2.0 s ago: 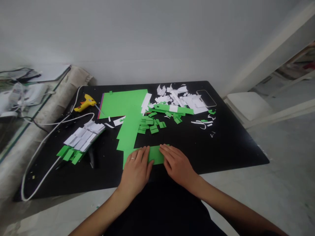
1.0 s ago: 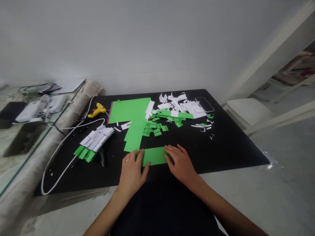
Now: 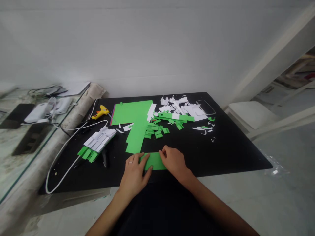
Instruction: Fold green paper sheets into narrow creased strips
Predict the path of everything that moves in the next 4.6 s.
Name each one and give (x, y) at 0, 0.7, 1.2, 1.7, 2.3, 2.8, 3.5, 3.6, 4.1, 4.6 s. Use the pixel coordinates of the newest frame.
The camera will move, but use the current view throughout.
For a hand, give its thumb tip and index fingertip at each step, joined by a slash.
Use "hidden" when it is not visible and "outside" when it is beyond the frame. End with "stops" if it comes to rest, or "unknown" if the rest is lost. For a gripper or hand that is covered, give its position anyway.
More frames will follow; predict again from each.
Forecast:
left hand: (149, 166)/(150, 154) (149, 163)/(150, 154) (169, 151)/(167, 151) (155, 151)/(153, 152) (138, 152)/(135, 155) (134, 151)/(132, 155) (150, 165)/(152, 156) (150, 166)/(151, 156) (143, 164)/(143, 156) (138, 162)/(139, 156)
right hand: (162, 151)/(163, 155) (177, 151)/(180, 156) (177, 151)/(180, 156) (177, 151)/(179, 156) (177, 151)/(180, 156) (175, 148)/(178, 154) (171, 162)/(164, 154) (171, 163)/(165, 154) (171, 168)/(166, 156) (171, 166)/(168, 157)

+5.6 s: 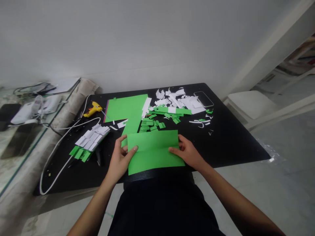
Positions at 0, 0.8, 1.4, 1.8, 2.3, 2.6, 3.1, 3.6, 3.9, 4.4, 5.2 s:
creased green paper sheet: (154, 151) (154, 148) (152, 165) (149, 160) (154, 154) (155, 153) (154, 153) (152, 153) (150, 154) (155, 154) (154, 154)
left hand: (137, 147)/(129, 138) (141, 155)/(139, 147) (147, 159)/(149, 160) (133, 150)/(132, 155) (149, 156)/(151, 146) (152, 159)/(153, 147) (150, 157)/(148, 146) (143, 159)/(139, 147) (143, 159)/(139, 147) (148, 160)/(145, 147) (137, 148)/(133, 153)
right hand: (169, 146)/(169, 139) (171, 152)/(170, 143) (158, 161)/(156, 157) (171, 149)/(171, 156) (159, 155)/(152, 149) (164, 155)/(159, 147) (173, 153)/(167, 146) (149, 149)/(151, 152) (155, 145)/(158, 149) (176, 141)/(180, 148) (164, 147)/(164, 149)

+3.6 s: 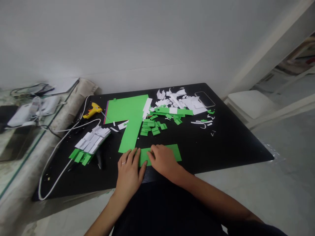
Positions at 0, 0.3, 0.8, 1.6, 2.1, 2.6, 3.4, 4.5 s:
creased green paper sheet: (154, 155) (152, 156) (157, 156) (156, 156) (156, 158) (159, 162) (161, 159) (160, 155)
left hand: (144, 161)/(141, 150) (144, 162)/(140, 149) (150, 162)/(147, 149) (138, 150)/(134, 155) (135, 150)/(131, 158) (163, 174)/(165, 158) (162, 165)/(160, 159) (151, 147)/(149, 143)
right hand: (151, 151)/(152, 154) (157, 146)/(159, 151) (177, 143)/(182, 150) (166, 148)/(166, 151) (165, 158)/(165, 154) (169, 167)/(165, 160) (169, 154)/(168, 156) (167, 142)/(166, 134)

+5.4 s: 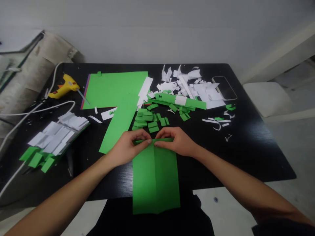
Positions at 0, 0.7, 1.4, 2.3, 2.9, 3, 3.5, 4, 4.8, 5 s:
creased green paper sheet: (156, 174) (156, 177) (156, 179) (154, 179) (153, 183) (154, 182) (155, 182) (154, 178) (150, 162) (150, 162)
left hand: (151, 140)/(151, 142) (153, 143)/(152, 146) (153, 141)/(152, 144) (153, 139)/(151, 142) (151, 136)/(151, 138) (151, 136)/(151, 138) (150, 136)/(150, 137) (147, 132)/(147, 133) (140, 124)/(138, 133) (140, 124)/(136, 135)
right hand: (153, 145)/(155, 141) (155, 145)/(156, 145) (155, 142)/(155, 143) (154, 141)/(155, 142) (154, 139)/(155, 140) (154, 138)/(155, 139) (155, 137)/(155, 138) (156, 136)/(158, 134) (160, 129)/(166, 132) (159, 129)/(166, 132)

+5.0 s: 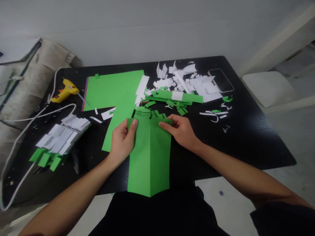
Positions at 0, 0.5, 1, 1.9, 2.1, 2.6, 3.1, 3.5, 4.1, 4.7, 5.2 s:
creased green paper sheet: (150, 156) (151, 147) (152, 140) (152, 140) (152, 140) (150, 138) (152, 129) (152, 129) (152, 129) (153, 130) (148, 126)
left hand: (138, 120)/(136, 131) (136, 117)/(133, 128) (136, 119)/(125, 135) (135, 119)/(125, 135) (135, 119)/(125, 135) (132, 118)/(124, 133) (138, 120)/(129, 136) (136, 121)/(129, 136) (136, 121)/(133, 136) (138, 121)/(132, 136) (132, 118)/(128, 127)
right hand: (157, 125)/(164, 127) (157, 132)/(157, 132) (159, 124)/(160, 129) (159, 123)/(161, 129) (159, 123)/(161, 129) (160, 122)/(161, 130) (160, 122)/(164, 131) (161, 122)/(164, 131) (161, 122)/(165, 131) (161, 122)/(164, 131) (161, 123)/(164, 108)

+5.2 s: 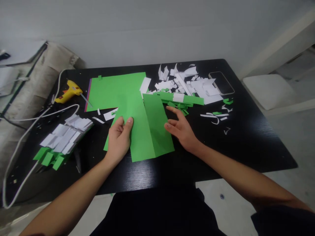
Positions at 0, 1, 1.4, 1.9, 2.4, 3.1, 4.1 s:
creased green paper sheet: (149, 127) (163, 118) (160, 184) (159, 170) (160, 176) (160, 181) (150, 154)
left hand: (135, 119)/(130, 127) (142, 169)/(157, 151) (152, 140)/(156, 133) (152, 141)/(151, 138) (154, 141)/(154, 145) (153, 134)/(151, 139) (143, 123)/(136, 134)
right hand: (163, 124)/(165, 109) (173, 111)/(172, 110) (155, 149)/(157, 141) (156, 142)/(157, 140) (154, 143)/(156, 143) (155, 135)/(156, 137) (159, 126)/(166, 129)

